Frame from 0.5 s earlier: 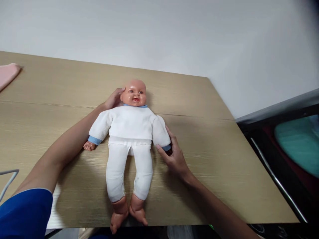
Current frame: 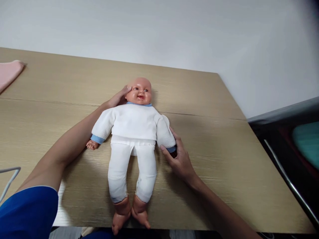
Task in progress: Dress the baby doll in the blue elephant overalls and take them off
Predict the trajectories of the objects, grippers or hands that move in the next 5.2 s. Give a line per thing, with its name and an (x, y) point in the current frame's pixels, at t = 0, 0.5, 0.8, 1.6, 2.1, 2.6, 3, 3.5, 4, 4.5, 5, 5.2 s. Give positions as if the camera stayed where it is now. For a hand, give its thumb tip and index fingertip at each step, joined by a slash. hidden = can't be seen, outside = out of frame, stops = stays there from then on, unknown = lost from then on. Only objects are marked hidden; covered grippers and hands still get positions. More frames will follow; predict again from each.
left hand: (133, 83)/(142, 88) (134, 84)/(142, 87) (134, 84)/(143, 90) (134, 84)/(143, 91) (132, 87)/(134, 88) (154, 135)/(151, 128) outside (140, 199)/(138, 181) (142, 212)/(138, 196) outside outside outside
right hand: (160, 146)/(167, 128) (160, 146)/(167, 128) (159, 146)/(166, 128) (160, 146)/(167, 128) (160, 144)/(166, 128) (160, 140)/(170, 125) (164, 238)/(159, 232) (148, 221)/(145, 217) (172, 197)/(169, 189) outside outside outside

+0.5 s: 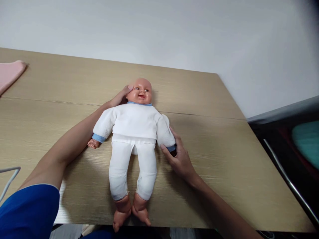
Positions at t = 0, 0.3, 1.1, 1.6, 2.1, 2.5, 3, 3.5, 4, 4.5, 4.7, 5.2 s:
left hand: (135, 83)/(142, 86) (135, 84)/(144, 90) (135, 83)/(143, 91) (133, 86)/(135, 87) (155, 133)/(152, 126) outside (140, 198)/(139, 180) (142, 211)/(139, 195) outside outside outside outside
right hand: (160, 145)/(167, 128) (160, 145)/(167, 128) (161, 145)/(167, 128) (160, 143)/(166, 127) (161, 140)/(171, 124) (165, 236)/(159, 230) (149, 219)/(145, 216) (172, 196)/(169, 188) outside outside outside outside

